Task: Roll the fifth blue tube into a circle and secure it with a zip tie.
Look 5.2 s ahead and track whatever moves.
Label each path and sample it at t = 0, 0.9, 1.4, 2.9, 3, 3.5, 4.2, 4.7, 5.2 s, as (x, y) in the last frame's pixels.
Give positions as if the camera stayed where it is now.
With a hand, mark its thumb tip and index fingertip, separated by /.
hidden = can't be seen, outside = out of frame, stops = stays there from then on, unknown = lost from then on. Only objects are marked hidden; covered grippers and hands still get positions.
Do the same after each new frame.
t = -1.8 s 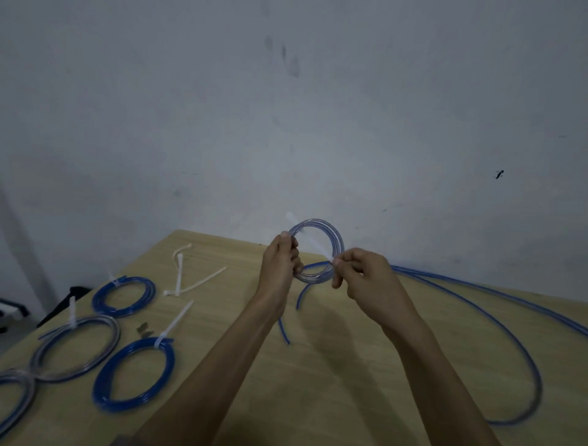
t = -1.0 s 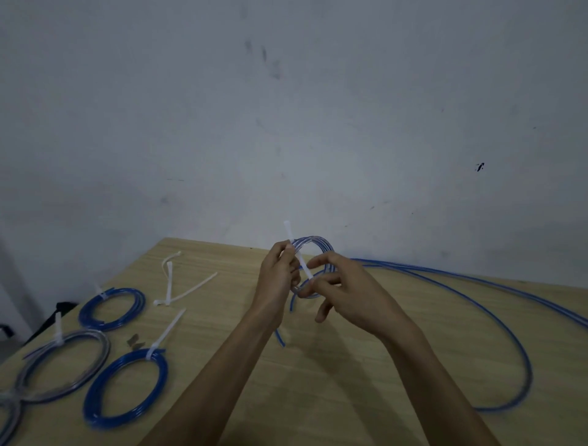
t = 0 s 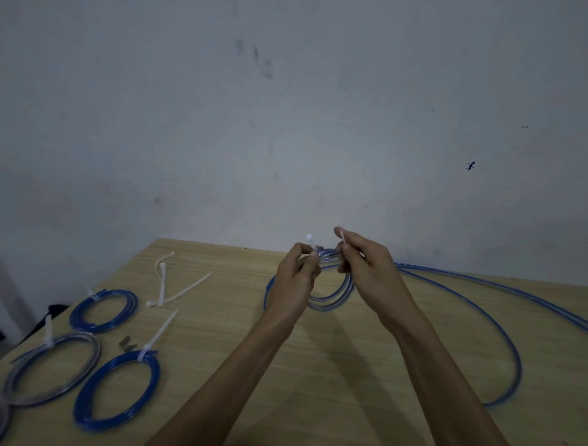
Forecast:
coiled translucent blue tube: (329, 280) (323, 280) (328, 276) (346, 282) (347, 290) (369, 319) (358, 333) (372, 343) (328, 351)
white zip tie: (319, 250) (317, 244) (322, 240) (348, 262) (353, 267) (375, 274) (370, 274) (377, 272) (342, 279)
left hand: (315, 251)/(319, 259) (319, 246)/(324, 261) (323, 247)/(325, 263) (338, 261)/(349, 264) (345, 266)/(351, 275) (366, 280)/(359, 305) (366, 276)/(371, 288) (377, 288)/(368, 304) (338, 293)/(333, 312)
right hand: (346, 241)/(332, 227) (324, 249)/(321, 238) (332, 243)/(327, 237) (342, 240)/(336, 247) (345, 242)/(342, 249) (376, 239)/(367, 251) (371, 233)/(375, 241) (380, 230)/(384, 241) (344, 239)/(345, 253)

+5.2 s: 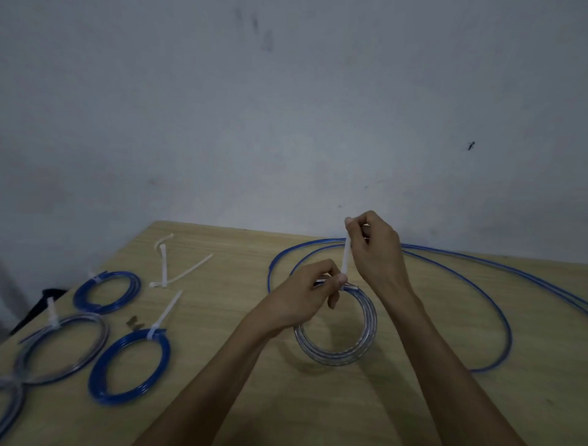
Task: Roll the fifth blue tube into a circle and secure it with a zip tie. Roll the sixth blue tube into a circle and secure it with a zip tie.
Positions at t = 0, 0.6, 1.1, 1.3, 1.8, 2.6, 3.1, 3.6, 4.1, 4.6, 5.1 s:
coiled translucent blue tube: (336, 324) (157, 314) (50, 409) (22, 433) stops
white zip tie: (345, 257) (163, 248) (100, 318) (84, 337) (77, 340) stops
translucent blue tube: (435, 264) (435, 264) (435, 264) (435, 264) (435, 264) (397, 283) (351, 266) (328, 276) (320, 288) (309, 292) (293, 298)
left hand: (344, 270)/(339, 288) (150, 269)/(159, 268) (78, 337)/(68, 360) (57, 354)/(53, 373) (85, 303)/(88, 309) (250, 294)/(267, 274) (284, 236)/(285, 244) (294, 217)/(291, 236) (282, 217)/(284, 239) (317, 233)/(324, 232) (280, 201)/(294, 229)
right hand: (348, 217)/(350, 231) (173, 271)/(168, 274) (92, 347)/(87, 355) (63, 373)/(67, 375) (135, 318)/(140, 331) (288, 292)/(285, 292) (354, 235)/(346, 240) (338, 227)/(338, 233) (375, 233)/(366, 237) (331, 236)/(346, 229) (296, 241)/(295, 249)

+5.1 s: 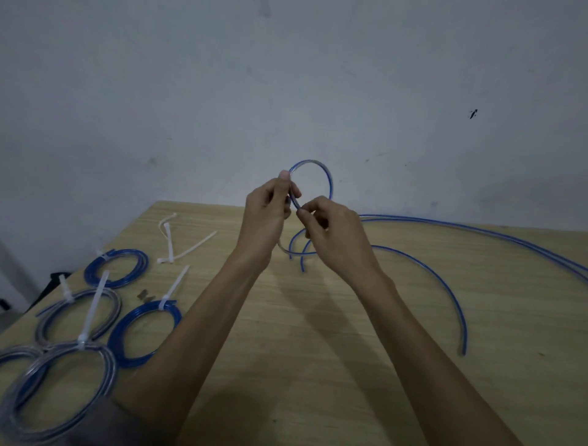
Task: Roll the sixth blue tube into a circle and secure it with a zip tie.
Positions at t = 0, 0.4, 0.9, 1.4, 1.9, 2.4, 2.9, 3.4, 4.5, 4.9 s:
translucent blue tube: (303, 253) (303, 251) (299, 229) (278, 214) (305, 237) (337, 238) (292, 184) (274, 172) (257, 170) (279, 183)
left hand: (284, 171)/(299, 198) (299, 184)/(317, 197) (290, 180)/(313, 185) (266, 160)/(284, 168) (301, 193)/(291, 224) (323, 240)/(302, 260) (296, 200)/(289, 226) (291, 165)/(301, 176) (241, 142)/(224, 164) (264, 160)/(248, 178)
right hand: (301, 211)/(300, 219) (306, 206)/(301, 219) (299, 218)/(300, 233) (279, 238)/(288, 223) (303, 246)/(327, 261) (354, 217)/(377, 228) (352, 196)/(337, 204) (305, 195)/(290, 205) (297, 218)/(297, 217) (309, 195)/(329, 153)

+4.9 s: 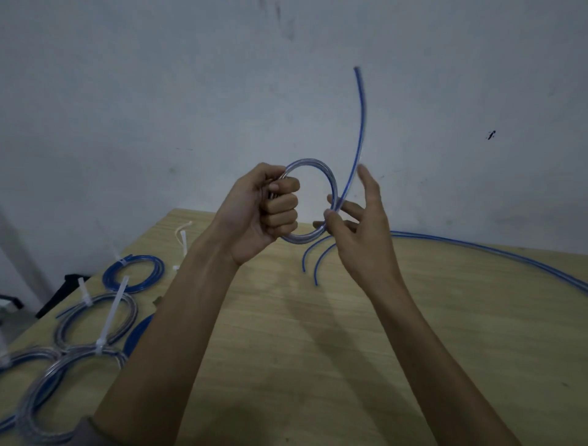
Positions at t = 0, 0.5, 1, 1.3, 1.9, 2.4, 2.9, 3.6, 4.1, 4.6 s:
translucent blue tube: (308, 200) (323, 220) (336, 232) (344, 258) (337, 253) (280, 262) (187, 247) (150, 237) (170, 229) (288, 213)
white zip tie: (185, 243) (185, 243) (185, 243) (185, 243) (185, 243) (185, 243) (183, 242) (182, 241) (212, 207) (296, 212)
left hand: (288, 175)/(273, 192) (260, 152)/(284, 207) (309, 201)/(306, 213) (327, 219)/(333, 235) (310, 215)/(321, 206) (261, 225)/(259, 253) (162, 211)/(173, 246) (124, 207)/(130, 235) (135, 205)/(145, 231) (260, 199)/(273, 215)
right hand: (330, 211)/(350, 170) (347, 200)/(340, 190) (359, 193)/(360, 207) (335, 207)/(328, 217) (330, 214)/(327, 222) (272, 224)/(270, 236) (173, 215)/(171, 222) (181, 252)/(189, 258) (220, 213)/(222, 217) (314, 217)/(319, 222)

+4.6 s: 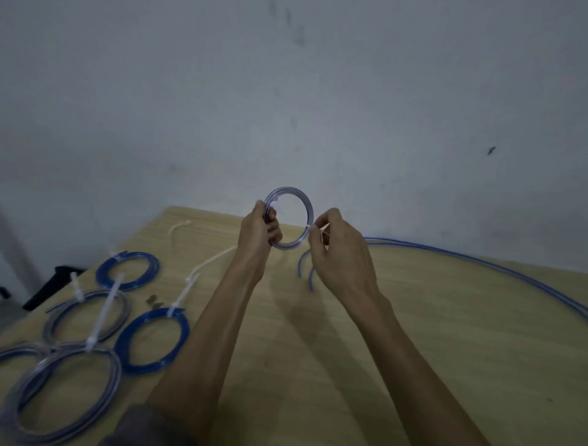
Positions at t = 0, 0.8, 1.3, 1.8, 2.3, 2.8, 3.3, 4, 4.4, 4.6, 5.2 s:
translucent blue tube: (288, 218) (333, 248) (346, 254) (348, 255) (352, 251) (359, 262) (364, 276) (381, 294) (389, 304) (371, 300) (356, 289)
white zip tie: (296, 217) (329, 232) (333, 221) (335, 220) (340, 221) (356, 240) (367, 245) (384, 250) (389, 252) (370, 248) (357, 230)
left hand: (260, 203)/(272, 219) (311, 224)/(309, 240) (331, 221)/(342, 234) (334, 218)/(337, 238) (336, 219)/(335, 238) (348, 235)/(356, 240) (365, 239)/(358, 259) (382, 248)/(385, 262) (389, 260)/(383, 279) (369, 255)/(369, 272) (353, 246)/(356, 263)
right hand: (313, 224)/(318, 229) (336, 240)/(334, 242) (345, 223)/(339, 224) (343, 222)/(335, 219) (344, 216)/(337, 221) (358, 224)/(355, 227) (377, 220)/(372, 234) (386, 215)/(389, 225) (401, 215)/(399, 224) (370, 230)/(367, 241) (356, 226)/(354, 234)

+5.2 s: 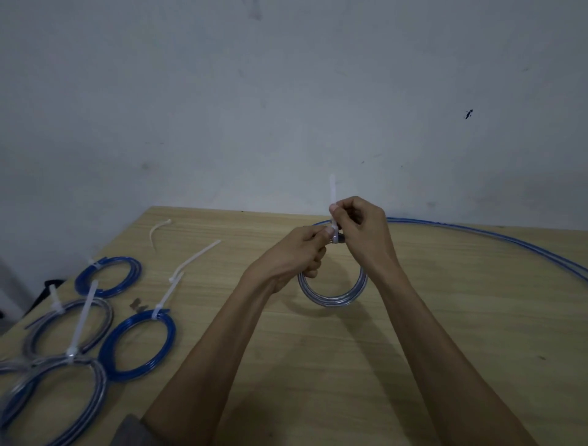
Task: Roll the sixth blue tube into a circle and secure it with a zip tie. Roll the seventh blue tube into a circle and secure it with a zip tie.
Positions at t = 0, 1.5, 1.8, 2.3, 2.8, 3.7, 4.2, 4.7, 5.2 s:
translucent blue tube: (333, 270) (216, 282) (203, 314) (211, 315) stops
white zip tie: (334, 210) (201, 233) (191, 276) (202, 275) (213, 273) stops
long blue tube: (462, 229) (462, 229) (462, 229) (462, 229) (456, 229) (362, 247) (342, 244) (338, 235) (295, 234)
left hand: (332, 227)/(336, 243) (216, 240)/(220, 257) (201, 271)/(194, 293) (240, 258)/(241, 262) (293, 260)/(309, 242) (308, 220)/(316, 230) (313, 220)/(329, 238) (330, 235)/(338, 233) (268, 190)/(285, 203)
right hand: (334, 206)/(332, 215) (249, 248)/(243, 253) (232, 278)/(230, 282) (289, 266)/(301, 266) (312, 262)/(316, 266) (354, 218)/(365, 204) (351, 216)/(346, 220) (337, 230)/(337, 232) (306, 245)/(307, 257)

